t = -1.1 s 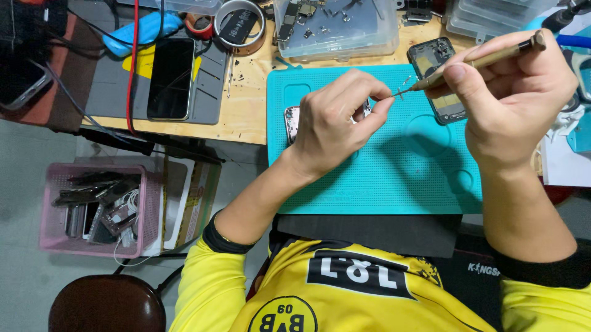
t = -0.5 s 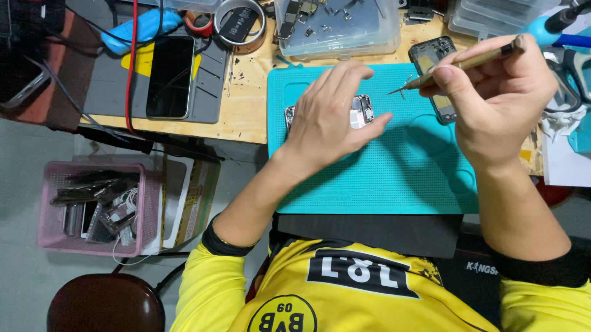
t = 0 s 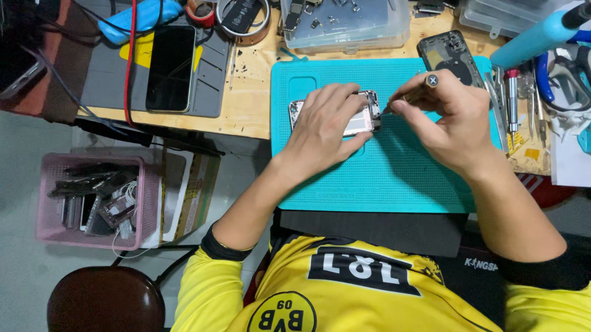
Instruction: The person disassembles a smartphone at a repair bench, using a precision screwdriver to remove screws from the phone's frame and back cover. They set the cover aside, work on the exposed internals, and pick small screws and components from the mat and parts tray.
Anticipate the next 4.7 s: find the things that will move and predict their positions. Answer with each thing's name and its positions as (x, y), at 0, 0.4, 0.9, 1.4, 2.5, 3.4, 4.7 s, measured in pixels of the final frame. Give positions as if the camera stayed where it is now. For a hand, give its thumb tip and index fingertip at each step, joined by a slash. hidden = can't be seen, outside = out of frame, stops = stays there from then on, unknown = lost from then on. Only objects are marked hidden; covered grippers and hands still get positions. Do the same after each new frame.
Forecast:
gold precision screwdriver: (412, 95) (406, 106) (396, 112) (393, 117) (395, 116) outside outside
left hand: (366, 137)/(363, 100) (363, 137)/(361, 116) (363, 138)/(364, 123) (363, 141)/(370, 128) (365, 136)/(372, 126) (354, 73)/(347, 53) (347, 42)/(338, 24)
right hand: (398, 101)/(407, 90) (393, 114)/(399, 105) (389, 124)/(395, 92) (388, 120)/(388, 90) (392, 125)/(382, 99) outside outside

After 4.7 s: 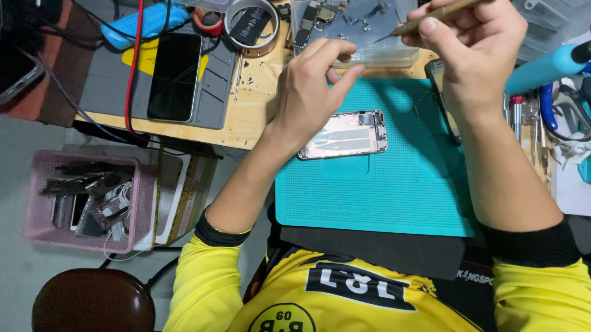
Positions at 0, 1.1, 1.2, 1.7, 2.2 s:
gold precision screwdriver: (441, 13) (498, 96) (499, 99) (509, 111) (502, 121)
left hand: (360, 70)/(352, 51) (398, 119)/(398, 110) (399, 120)/(399, 112) (409, 125)/(409, 119) (400, 126)/(394, 120)
right hand: (428, 18)/(434, 7) (479, 100)/(500, 80) (482, 102)/(502, 82) (484, 114)/(508, 98) (473, 122)/(498, 108)

